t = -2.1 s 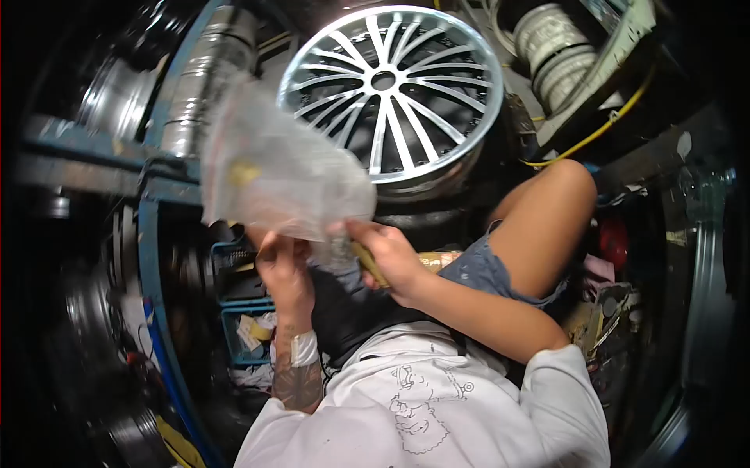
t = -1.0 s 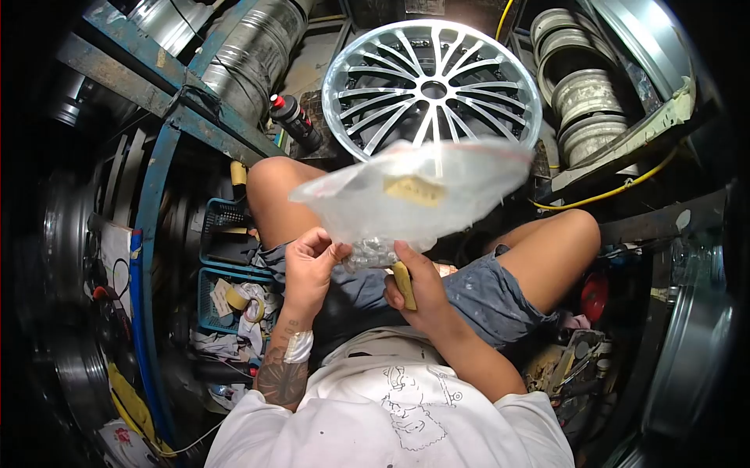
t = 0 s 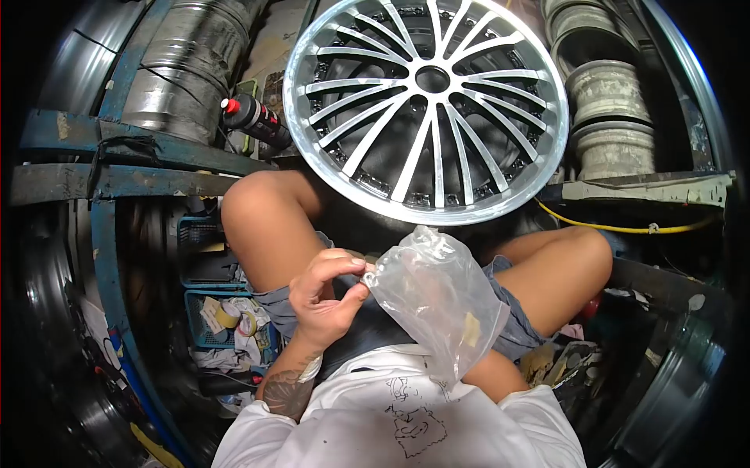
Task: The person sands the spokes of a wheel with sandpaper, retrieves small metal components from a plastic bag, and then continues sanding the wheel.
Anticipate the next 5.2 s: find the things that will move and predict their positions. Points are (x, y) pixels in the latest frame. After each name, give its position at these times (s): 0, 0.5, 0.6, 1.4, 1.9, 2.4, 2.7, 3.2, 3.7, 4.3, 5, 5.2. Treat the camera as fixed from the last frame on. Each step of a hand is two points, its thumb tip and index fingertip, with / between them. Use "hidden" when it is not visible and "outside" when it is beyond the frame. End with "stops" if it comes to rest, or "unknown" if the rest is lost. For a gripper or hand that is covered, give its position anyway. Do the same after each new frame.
clear plastic zip bag of small metal parts: (436, 298) (370, 218) (354, 212) (256, 287) (316, 333) (294, 387) (287, 372) (237, 424) hidden hidden hidden hidden
larger folded yellow-backed sandpaper: (397, 320) (395, 300) (395, 304) hidden hidden hidden hidden hidden hidden hidden (401, 287) (459, 226)
left hand: (367, 282)/(358, 260) (346, 225)/(348, 209) (323, 206)/(330, 193) (238, 233)/(255, 190) (341, 310)/(353, 250) (280, 378)/(278, 350) (281, 377)/(281, 367) (249, 427)/(259, 421) (310, 414)/(319, 417) (299, 329)/(302, 319) (305, 298)/(305, 285) (227, 241)/(221, 233)
right hand: (387, 300)/(382, 272) (385, 275)/(380, 281) (383, 279)/(378, 289) (366, 339)/(363, 333) (379, 325)/(375, 312) (381, 339)/(373, 324) (335, 350)/(334, 344) (326, 373)/(330, 368) (350, 353)/(351, 343) (359, 323)/(357, 317) (393, 259)/(383, 263) (441, 185)/(418, 210)

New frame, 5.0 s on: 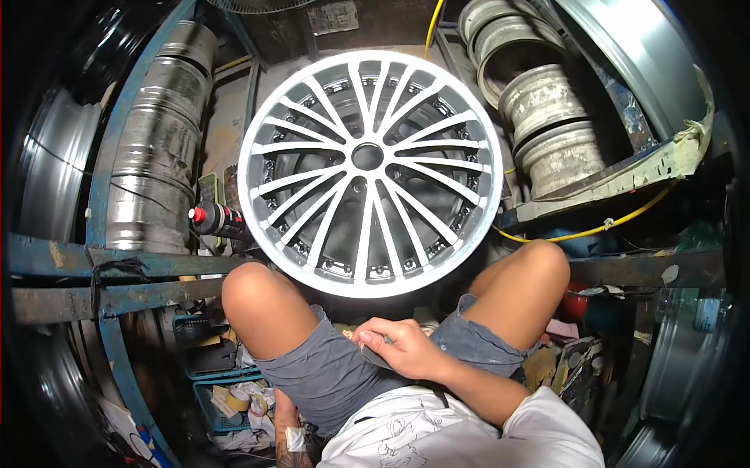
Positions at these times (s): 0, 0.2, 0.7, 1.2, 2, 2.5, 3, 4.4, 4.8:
larger folded yellow-backed sandpaper: (375, 356) (398, 310) (390, 150) (362, 155) (355, 167) (355, 169) (367, 168) (358, 168) (355, 166)
small folded gray and yellow sandpaper: hidden hidden hidden (396, 155) (386, 161) (399, 188) (405, 186) (402, 183) (403, 179)
left hand: (303, 374)/(301, 363) (223, 339)/(217, 333) (406, 152)/(387, 140) (361, 145)/(371, 131) (383, 170)/(367, 160) (374, 171)/(380, 155) (395, 173)/(391, 166) (390, 166)/(386, 163) (394, 170)/(381, 158)
right hand: (362, 336)/(357, 339) (373, 284)/(365, 303) (405, 123)/(382, 134) (405, 130)/(380, 129) (388, 163)/(377, 152) (410, 188)/(388, 149) (423, 191)/(402, 151) (410, 168)/(404, 165) (408, 159)/(400, 163)

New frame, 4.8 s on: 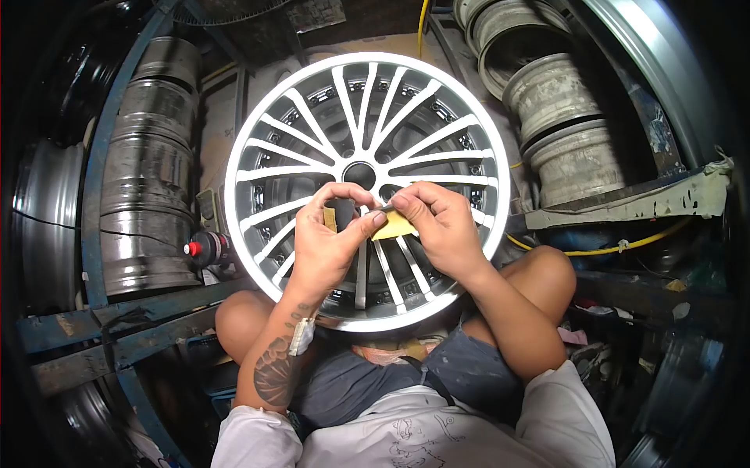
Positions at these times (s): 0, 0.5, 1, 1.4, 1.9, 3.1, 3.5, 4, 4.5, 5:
larger folded yellow-backed sandpaper: (337, 215) (332, 216) (333, 221) (327, 217) (325, 217) (301, 236) (273, 254) (270, 264) (216, 231) (225, 226)
small folded gray and yellow sandpaper: (394, 223) (374, 208) (369, 216) (373, 210) (374, 205) (345, 233) (324, 254) (343, 287) (352, 308) (350, 308)
left hand: (382, 217)/(367, 201) (371, 209)/(365, 209) (369, 220)/(361, 210) (368, 213)/(353, 203) (372, 214)/(350, 193) (339, 237)/(318, 215) (314, 259)/(290, 240) (303, 283)/(296, 251) (233, 227)/(232, 225) (233, 229)/(237, 221)
right hand: (398, 200)/(390, 202) (398, 212)/(384, 202) (382, 223)/(383, 213) (384, 220)/(388, 204) (382, 215)/(386, 209) (352, 243)/(354, 232) (330, 266)/(333, 254) (348, 294)/(348, 286) (368, 310)/(358, 306) (366, 310)/(355, 305)

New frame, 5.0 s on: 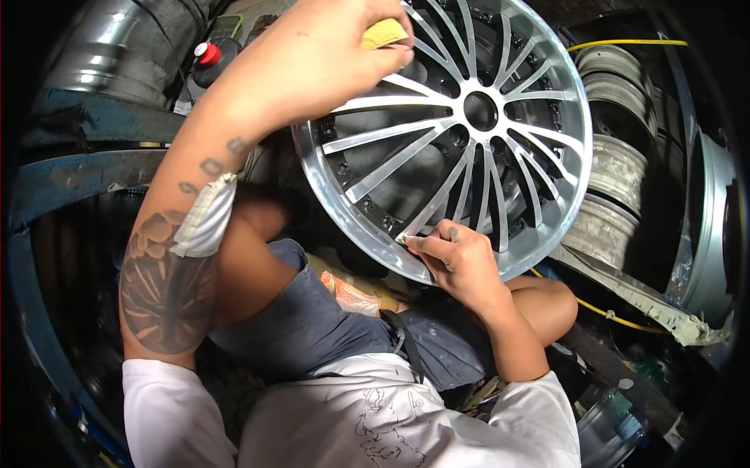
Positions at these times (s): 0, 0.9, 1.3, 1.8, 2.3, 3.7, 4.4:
larger folded yellow-backed sandpaper: (383, 34) (388, 67) (379, 66) (490, 181) (381, 183) (331, 36) (321, 45)
small folded gray and yellow sandpaper: (402, 241) (406, 240) (406, 237) (414, 227) (425, 210) (382, 218) (377, 217)
left hand: (412, 49)/(403, 44) (401, 81)/(415, 51) (400, 77)/(394, 61) (533, 217)/(517, 199) (422, 227)/(445, 170) (370, 49)/(355, 40) (368, 57)/(359, 45)
right hand: (420, 252)/(414, 242) (425, 255)/(415, 244) (422, 252)/(416, 240) (493, 220)/(500, 210) (426, 213)/(421, 202) (398, 216)/(393, 214) (397, 214)/(390, 212)

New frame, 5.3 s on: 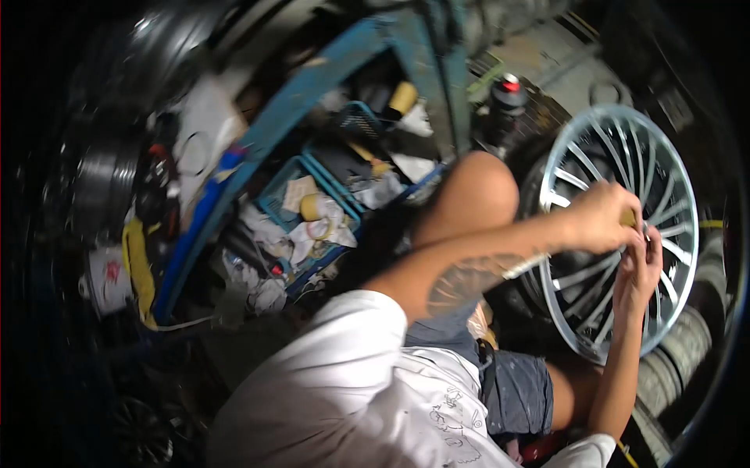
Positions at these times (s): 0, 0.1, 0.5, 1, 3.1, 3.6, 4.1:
larger folded yellow-backed sandpaper: (628, 218) (629, 220) (408, 189) hidden hidden hidden hidden
small folded gray and yellow sandpaper: (556, 281) (556, 284) (557, 298) (558, 293) hidden hidden hidden
left hand: (635, 242)/(631, 228) (640, 248)/(633, 227) (397, 160)/(408, 157) (393, 172)/(387, 152) unknown
right hand: (637, 240)/(642, 228) (640, 243)/(643, 229) (568, 298)/(577, 265) (564, 300)/(563, 287) unknown

